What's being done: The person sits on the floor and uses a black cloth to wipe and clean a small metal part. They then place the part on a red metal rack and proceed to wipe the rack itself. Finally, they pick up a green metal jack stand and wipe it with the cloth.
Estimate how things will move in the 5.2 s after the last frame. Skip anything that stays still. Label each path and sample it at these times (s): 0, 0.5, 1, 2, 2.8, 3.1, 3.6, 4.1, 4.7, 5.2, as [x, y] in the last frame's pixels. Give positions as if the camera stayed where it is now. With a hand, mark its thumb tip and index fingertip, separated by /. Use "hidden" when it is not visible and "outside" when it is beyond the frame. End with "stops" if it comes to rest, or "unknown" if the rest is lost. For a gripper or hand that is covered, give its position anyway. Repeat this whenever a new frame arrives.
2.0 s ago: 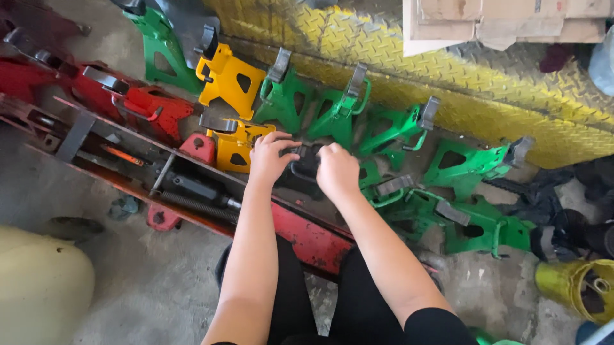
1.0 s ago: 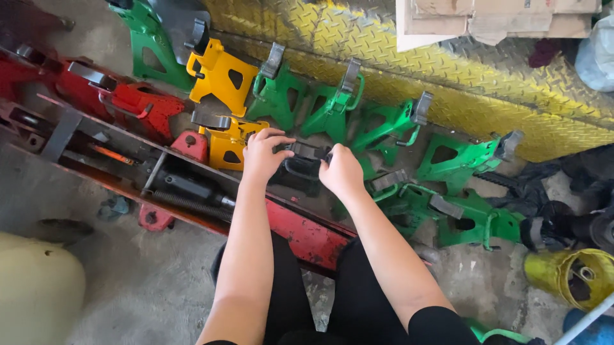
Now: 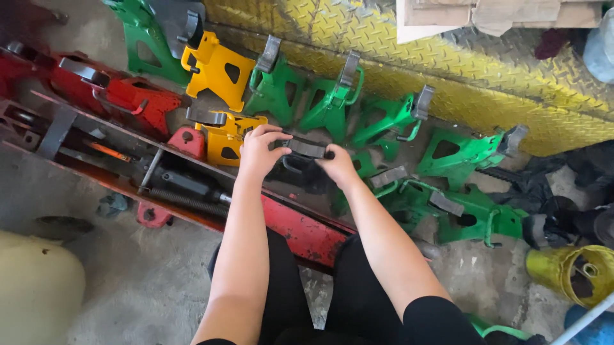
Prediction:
black cloth: [317, 172] [316, 172] [316, 175] [319, 176] [316, 162] [298, 166] [288, 176] [303, 170] [271, 166] [270, 158]
left hand: [289, 153]/[290, 136] [289, 153]/[290, 136] [289, 152]/[289, 136] [288, 152]/[288, 135] [289, 146]/[311, 151] [285, 145]/[300, 146] [280, 153]/[273, 133] [296, 177]/[299, 151] [270, 164]/[267, 149] [264, 155]/[260, 148]
right hand: [316, 160]/[318, 155] [318, 159]/[319, 155] [313, 159]/[317, 156] [320, 159]/[323, 156] [334, 154]/[330, 146] [304, 165]/[310, 157] [297, 173]/[290, 168] [315, 155]/[321, 145] [294, 171]/[289, 171] [320, 148]/[315, 149]

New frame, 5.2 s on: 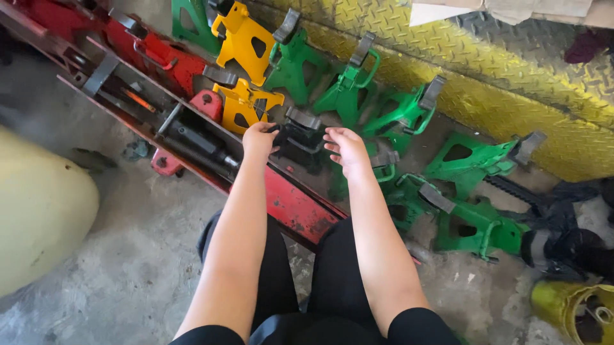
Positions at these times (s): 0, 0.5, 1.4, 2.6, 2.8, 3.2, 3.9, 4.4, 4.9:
black cloth: [283, 135] [284, 119] [281, 117] [304, 138] [302, 137] [302, 138] [302, 126] [320, 125] [312, 156]
left hand: [279, 132]/[276, 126] [279, 120]/[281, 112] [282, 122]/[281, 113] [300, 135]/[295, 132] [298, 135]/[291, 132] [301, 137]/[292, 133] [301, 129]/[301, 114] [302, 149]/[302, 120] [274, 146]/[255, 138]
right hand: [331, 131]/[327, 131] [334, 133]/[329, 134] [333, 132]/[327, 133] [329, 127]/[324, 128] [327, 127]/[321, 127] [327, 127]/[322, 129] [313, 123]/[310, 121] [327, 132]/[329, 118] [314, 165]/[308, 158]

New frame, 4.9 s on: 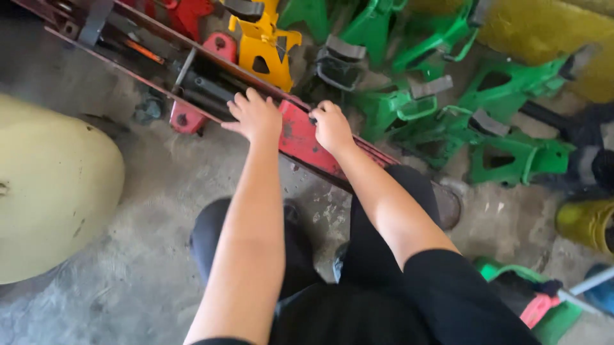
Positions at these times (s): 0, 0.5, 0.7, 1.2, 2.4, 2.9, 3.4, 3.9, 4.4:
black cloth: [315, 115] [324, 133] [313, 121] [310, 141] [299, 109] [273, 100] [311, 114] [270, 100] [297, 115]
left hand: [273, 109]/[253, 102] [264, 113]/[241, 105] [264, 114]/[239, 104] [262, 115]/[239, 105] [264, 115]/[241, 106] [267, 116]/[244, 106] [268, 119]/[244, 109] [271, 121]/[248, 111] [271, 123]/[248, 114]
right hand: [318, 125]/[311, 118] [325, 142]/[320, 132] [321, 132]/[312, 128] [317, 142]/[314, 140] [308, 117]/[304, 116] [280, 99]/[276, 99] [318, 119]/[312, 117] [277, 102]/[272, 103] [302, 119]/[297, 116]

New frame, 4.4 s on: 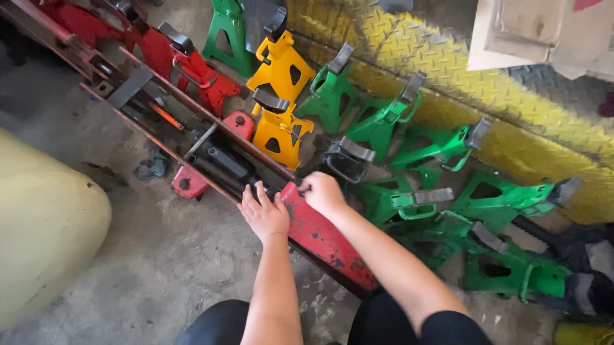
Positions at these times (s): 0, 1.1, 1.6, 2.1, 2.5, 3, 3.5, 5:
black cloth: [304, 189] [300, 180] [293, 178] [290, 179] [268, 157] [311, 194] [272, 148] [453, 310]
left hand: [279, 193]/[259, 182] [282, 194]/[262, 183] [280, 195]/[259, 184] [279, 193]/[259, 182] [279, 194]/[259, 182] [285, 193]/[261, 181] [285, 195]/[263, 181] [398, 287]/[393, 268]
right hand: [309, 194]/[305, 190] [306, 184]/[302, 182] [297, 184]/[293, 182] [294, 183]/[293, 182] [274, 163]/[272, 164] [316, 196]/[310, 196] [274, 163]/[271, 163] [444, 318]/[458, 308]

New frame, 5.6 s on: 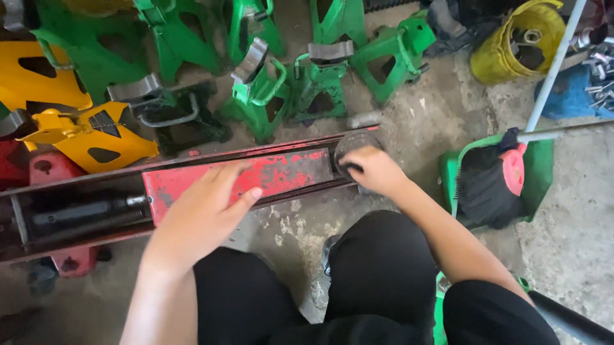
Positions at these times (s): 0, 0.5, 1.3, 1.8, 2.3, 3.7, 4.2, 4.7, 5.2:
black cloth: [351, 168] [354, 142] [355, 176] [346, 171] [367, 162] [353, 167] [355, 141] [357, 137] [363, 159]
left hand: [260, 192]/[249, 161] [277, 204]/[273, 183] [270, 199]/[269, 183] [274, 198]/[271, 181] [236, 311]/[248, 276] unknown
right hand: [352, 168]/[346, 157] [356, 146]/[354, 140] [354, 176]/[351, 167] [355, 166]/[349, 159] [370, 173]/[367, 164] [359, 178]/[353, 172] [365, 151]/[359, 143] [357, 151]/[351, 145] [359, 177]/[355, 168]

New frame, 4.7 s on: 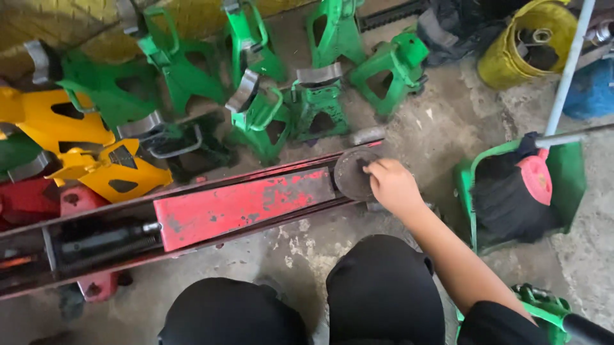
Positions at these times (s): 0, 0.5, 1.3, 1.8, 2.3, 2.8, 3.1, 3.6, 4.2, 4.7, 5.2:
black cloth: [367, 167] [375, 189] [370, 180] [373, 181] [371, 184] [359, 199] [372, 174] [373, 186] [362, 187] [354, 189] [419, 149]
left hand: [113, 242]/[111, 236] [259, 196]/[252, 188] [238, 186]/[229, 184] [237, 177]/[228, 176] [237, 177]/[228, 175] [240, 178]/[231, 178] [238, 179]/[231, 177] [239, 178]/[230, 177] [239, 173]/[230, 172] stops
right hand: [368, 181]/[362, 175] [373, 206]/[368, 198] [375, 189]/[373, 180] [376, 196]/[373, 188] [373, 200]/[368, 192] [366, 205]/[362, 199] [376, 192]/[373, 187] [379, 198]/[373, 193] [377, 196]/[373, 190] [362, 201]/[359, 192] [423, 141]/[414, 140]

